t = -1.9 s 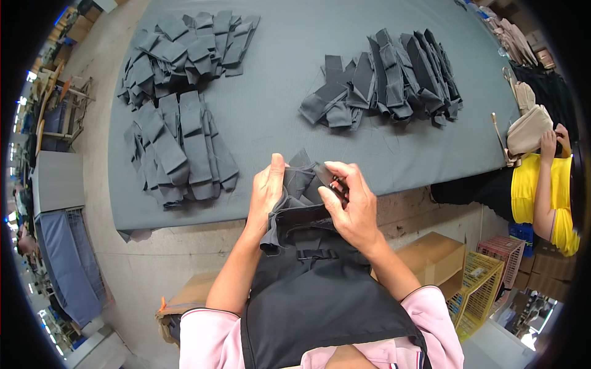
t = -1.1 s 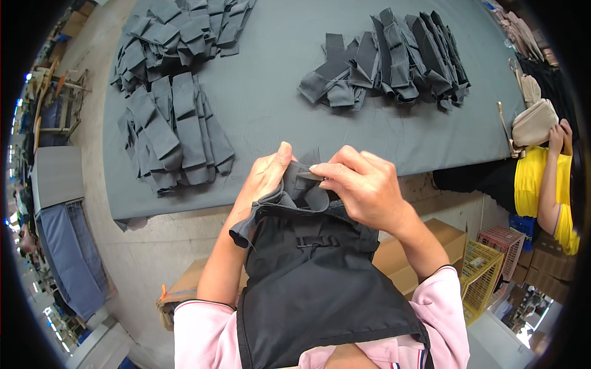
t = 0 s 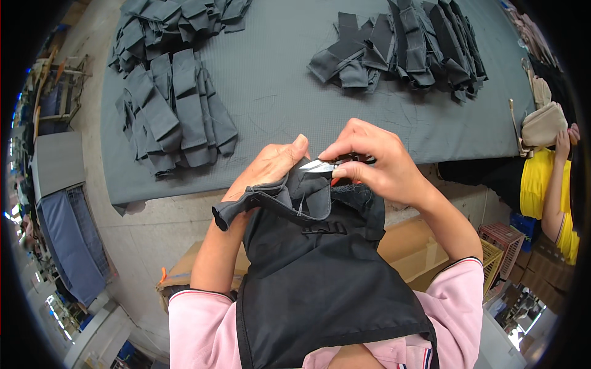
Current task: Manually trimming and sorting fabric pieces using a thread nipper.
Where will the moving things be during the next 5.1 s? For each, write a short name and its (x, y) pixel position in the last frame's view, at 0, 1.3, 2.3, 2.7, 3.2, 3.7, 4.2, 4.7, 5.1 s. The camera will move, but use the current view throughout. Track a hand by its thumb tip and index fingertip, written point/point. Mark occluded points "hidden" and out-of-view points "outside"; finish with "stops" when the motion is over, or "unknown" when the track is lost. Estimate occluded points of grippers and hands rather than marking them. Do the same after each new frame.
gray sewn fabric strip: (297, 196) (319, 154) (289, 139) (291, 138) (288, 139) (288, 138) (288, 136) (295, 137) (302, 139)
black thread nipper with orange cord: (328, 166) (347, 198) (325, 175) (338, 173) (323, 170) (313, 170) (309, 165) (313, 168) (321, 171)
left hand: (308, 135)/(307, 174) (316, 141)/(312, 129) (302, 169)/(284, 140) (301, 167)/(288, 137) (303, 166)/(283, 137) (302, 169)/(284, 137) (304, 168)/(285, 138) (307, 170)/(293, 139) (309, 180)/(302, 143)
right hand: (337, 176)/(326, 158) (344, 178)/(337, 169) (331, 185)/(329, 161) (334, 182)/(337, 161) (330, 178)/(329, 159) (324, 181)/(325, 166) (325, 177)/(324, 170) (334, 176)/(334, 168) (345, 173)/(335, 161)

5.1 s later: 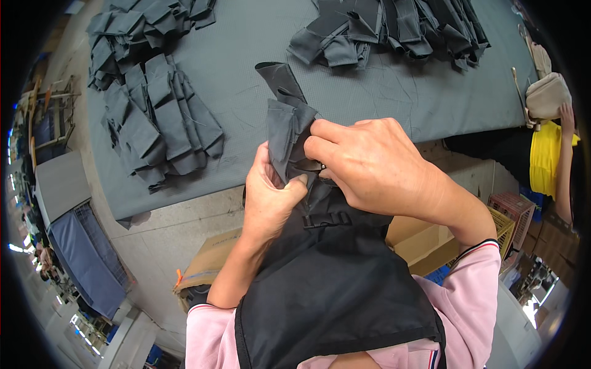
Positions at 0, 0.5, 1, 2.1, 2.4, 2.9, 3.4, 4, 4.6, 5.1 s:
gray sewn fabric strip: (290, 131) (292, 133) (271, 129) (268, 130) (267, 131) (272, 136) (274, 136) (273, 133) (279, 137) (274, 150)
black thread nipper with orange cord: (314, 166) (323, 161) (313, 163) (298, 197) (317, 182) (301, 175) (319, 170) (334, 161) (327, 176) (304, 185)
left hand: (303, 175)/(291, 135) (302, 171)/(288, 133) (252, 128)/(290, 122) unknown
right hand: (341, 165)/(327, 154) (333, 164)/(330, 150) (304, 173)/(312, 153) (310, 206)/(307, 192) (319, 189)/(320, 173) (310, 178)/(309, 167) (322, 175)/(324, 158) (337, 170)/(342, 153) (333, 182)/(337, 168) (303, 190)/(303, 175)

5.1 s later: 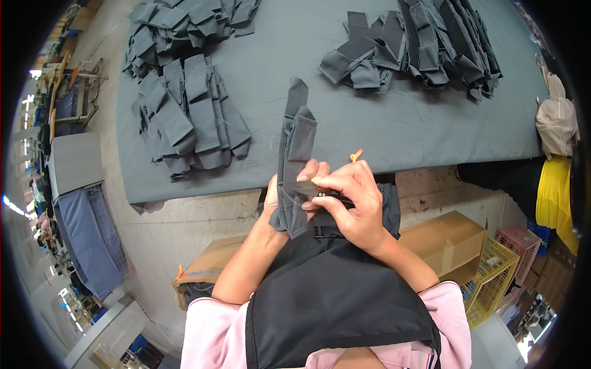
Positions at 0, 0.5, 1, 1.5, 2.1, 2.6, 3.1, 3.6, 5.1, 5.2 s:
gray sewn fabric strip: (295, 157) (293, 156) (290, 155) (300, 148) (304, 167) (307, 167) (313, 177) (322, 192) (315, 154) (313, 154)
black thread nipper with orange cord: (319, 191) (303, 197) (302, 199) (327, 180) (347, 158) (352, 164) (332, 165) (361, 149) (363, 151) (370, 153)
left hand: (301, 162)/(299, 179) (294, 165)/(311, 175) (300, 164)/(305, 183) (289, 154)/(312, 156) (303, 163)/(316, 169) (310, 167)/(320, 172) (324, 180)/(327, 161) (320, 175)/(331, 155) (322, 166)/(321, 133) (321, 167)/(320, 134)
right hand: (318, 196)/(320, 181) (305, 203)/(304, 186) (304, 205)/(305, 190) (309, 189)/(317, 170) (347, 167)/(350, 147) (350, 171)/(355, 154) (339, 173)/(337, 155) (336, 160)/(338, 152) (362, 157)/(367, 142) (365, 156)/(371, 141)

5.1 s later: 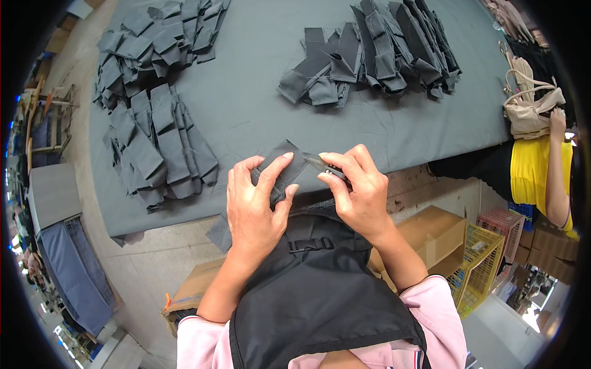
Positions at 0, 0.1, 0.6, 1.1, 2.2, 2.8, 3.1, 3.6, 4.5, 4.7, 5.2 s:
gray sewn fabric strip: (280, 175) (278, 176) (278, 174) (299, 184) (289, 192) (290, 195) (293, 196) (293, 190) (287, 195) (290, 193) (292, 192)
black thread nipper with orange cord: (326, 167) (333, 169) (323, 163) (334, 136) (320, 183) (308, 186) (308, 185) (327, 191) (336, 188) (330, 187) (329, 185)
left hand: (288, 186)/(284, 155) (287, 187)/(283, 156) (289, 187)/(282, 156) (309, 204)/(287, 149) (298, 188)/(290, 171) (301, 194)/(290, 169) (300, 198)/(290, 169) (300, 194)/(292, 172) (291, 196)/(291, 187) stops
right hand: (326, 173)/(328, 158) (329, 172)/(332, 157) (325, 172)/(323, 161) (312, 149)/(318, 153) (323, 189)/(326, 177) (313, 191)/(314, 175) (310, 192)/(312, 176) (318, 193)/(322, 176) (327, 197)/(337, 180) (327, 194)/(333, 176) (328, 191)/(332, 176)

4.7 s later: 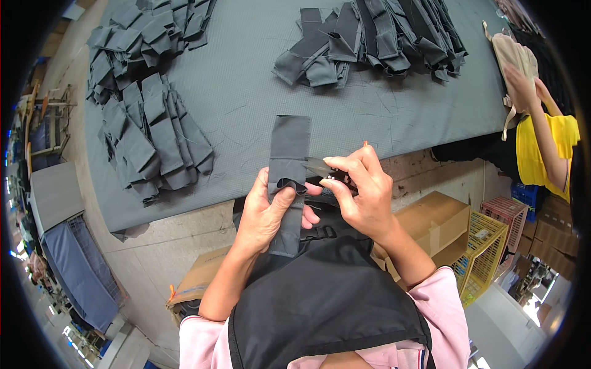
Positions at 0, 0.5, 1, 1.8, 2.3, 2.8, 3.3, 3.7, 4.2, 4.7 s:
gray sewn fabric strip: (288, 180) (290, 179) (292, 183) (294, 182) (280, 167) (288, 171) (288, 170) (293, 182) (293, 196) (294, 193)
black thread nipper with orange cord: (331, 173) (330, 170) (302, 177) (326, 155) (329, 163) (319, 190) (314, 192) (329, 190) (303, 203) (306, 199)
left hand: (291, 183)/(292, 173) (294, 184)/(294, 174) (303, 190)/(299, 174) (299, 184)/(298, 173) (286, 172)/(284, 152) (287, 172)/(288, 151) (285, 171)/(290, 160) (302, 194)/(295, 158) (310, 215)/(302, 166) (312, 212)/(304, 169)
right hand: (328, 180)/(335, 162) (329, 177)/(334, 161) (310, 181)/(310, 164) (322, 173)/(323, 151) (315, 173)/(324, 151) (331, 192)/(323, 176) (325, 195)/(317, 180) (328, 192)/(323, 180) (318, 205)/(306, 192) (317, 202)/(311, 190)

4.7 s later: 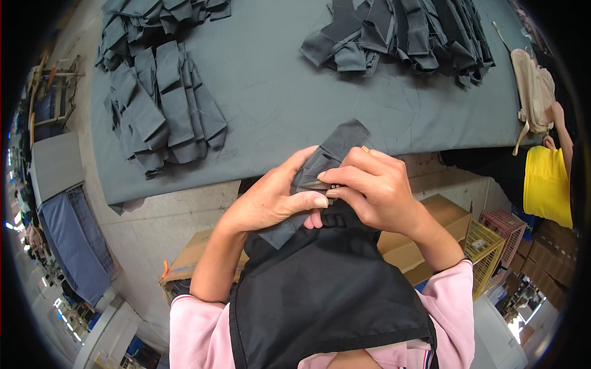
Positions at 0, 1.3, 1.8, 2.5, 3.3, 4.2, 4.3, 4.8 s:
gray sewn fabric strip: (310, 177) (303, 168) (280, 185) (292, 180) (296, 178) (307, 132) (307, 137) (299, 134)
black thread nipper with orange cord: (323, 185) (343, 93) (329, 159) (337, 160) (324, 165) (337, 125) (338, 115) (352, 168)
left hand: (329, 199)/(322, 154) (314, 179)/(304, 164) (291, 160)/(284, 129) (304, 183)/(299, 131) (309, 192)/(302, 161) (319, 184)/(313, 148) (320, 189)/(311, 147) (315, 196)/(301, 129)
right hand: (335, 189)/(331, 176) (328, 104)/(327, 116) (315, 170)/(327, 137) (331, 169)/(336, 150) (327, 171)/(337, 160) (320, 129)/(329, 147) (319, 125)/(328, 142) (345, 171)/(356, 153)

